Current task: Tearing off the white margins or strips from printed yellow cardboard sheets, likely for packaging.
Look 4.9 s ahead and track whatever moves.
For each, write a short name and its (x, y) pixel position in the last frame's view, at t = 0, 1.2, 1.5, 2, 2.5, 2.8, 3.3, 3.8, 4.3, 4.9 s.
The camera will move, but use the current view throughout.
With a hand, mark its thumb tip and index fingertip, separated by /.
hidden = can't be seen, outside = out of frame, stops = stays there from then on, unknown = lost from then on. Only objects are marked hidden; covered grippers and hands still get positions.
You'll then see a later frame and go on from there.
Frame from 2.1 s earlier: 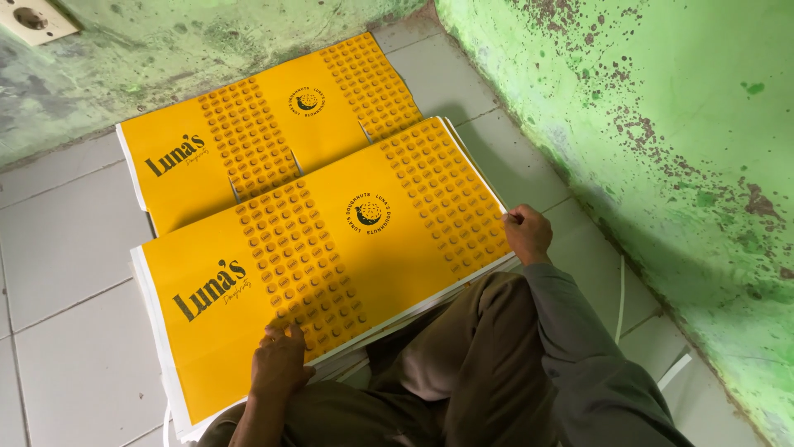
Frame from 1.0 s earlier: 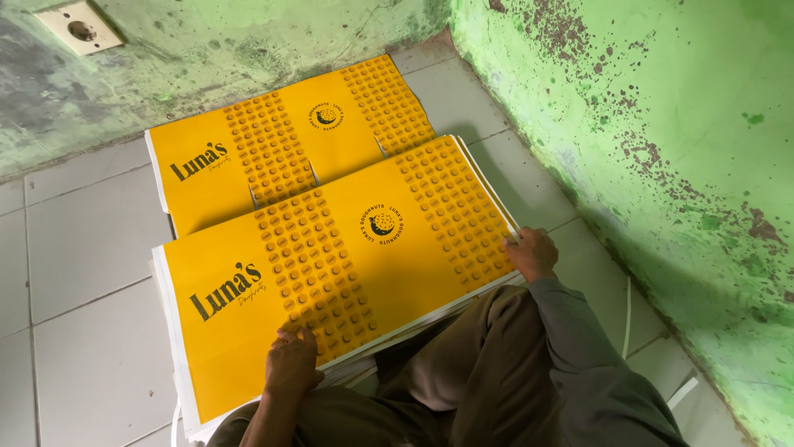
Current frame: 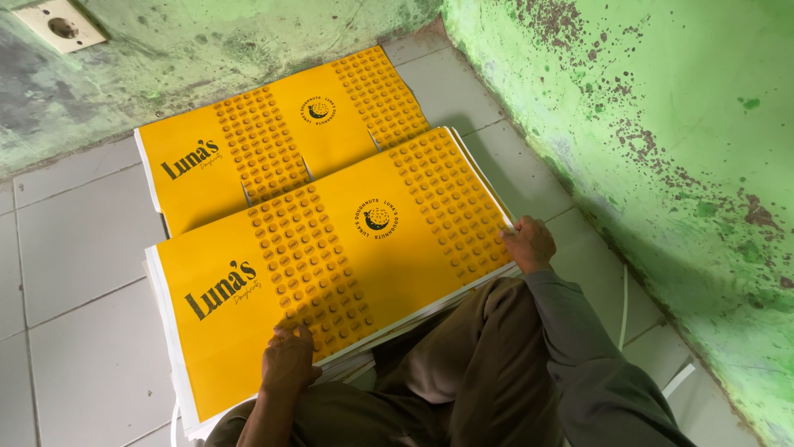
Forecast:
yellow printed cardboard sheet: (335, 258) (335, 259) (339, 259) (343, 283) (352, 276) (336, 256) (344, 302) (324, 248) (321, 236) (329, 239)
left hand: (315, 370)/(299, 327) (330, 372)/(313, 317) (383, 344)/(359, 301) (435, 357)/(442, 352) (378, 359)/(377, 330) (263, 335)/(274, 329) (317, 387)/(317, 381) (350, 349)/(333, 312) (418, 109)/(402, 86) (451, 118)/(443, 115)
right hand: (501, 232)/(515, 231) (508, 207)/(509, 205) (502, 204)/(501, 199) (524, 268)/(518, 257) (521, 240)/(520, 227) (517, 238)/(510, 235) (512, 231)/(509, 234) (475, 186)/(477, 172) (476, 195)/(479, 183) (457, 107)/(455, 110)

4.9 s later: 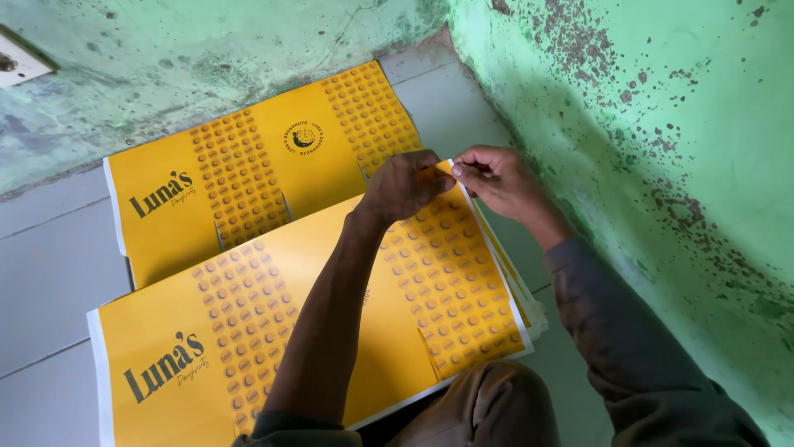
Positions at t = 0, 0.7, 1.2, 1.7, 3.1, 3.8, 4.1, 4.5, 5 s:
white margin strip: (484, 233) (480, 230) (477, 223) (485, 230) (489, 235) (486, 231) (493, 229) (494, 244) (503, 261)
left hand: (448, 183)/(440, 179) (447, 178)/(440, 178) (447, 194)/(436, 181) (444, 190)/(433, 178) (438, 186)/(426, 175) (434, 174)/(423, 160) (428, 173)/(417, 161) (425, 171)/(412, 158) (426, 169)/(409, 158)
right hand: (456, 171)/(453, 173) (457, 176)/(459, 185) (459, 177)/(464, 189) (466, 201)/(469, 213) (490, 234)/(488, 251) (492, 238)/(488, 245) (492, 237)/(489, 246) (494, 254)/(493, 255) (500, 261)/(498, 266)

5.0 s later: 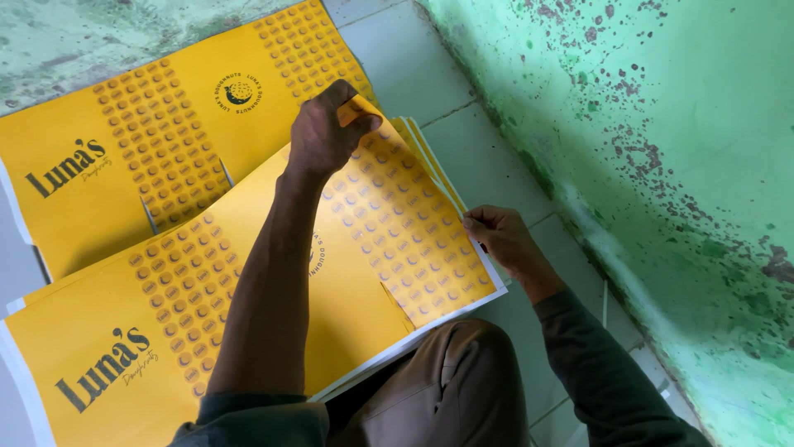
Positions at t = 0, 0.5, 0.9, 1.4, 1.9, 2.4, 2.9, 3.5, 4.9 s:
white margin strip: (466, 221) (460, 216) (464, 212) (465, 214) (464, 215) (465, 217) (470, 226) (467, 234) (462, 265)
left hand: (379, 123)/(359, 112) (410, 171)/(406, 133) (450, 246)/(448, 209) (453, 247)/(450, 202) (459, 241)/(449, 220) (462, 242)/(451, 226) (452, 235)/(443, 218) (462, 261)/(455, 234) (458, 265)/(464, 243)
right hand: (464, 221)/(461, 227) (461, 224)/(457, 219) (456, 221)/(464, 201) (463, 220)/(477, 204) (464, 218)/(478, 200) (468, 220)/(476, 201) (467, 238)/(474, 215) (464, 239)/(476, 215) (471, 257)/(488, 237)

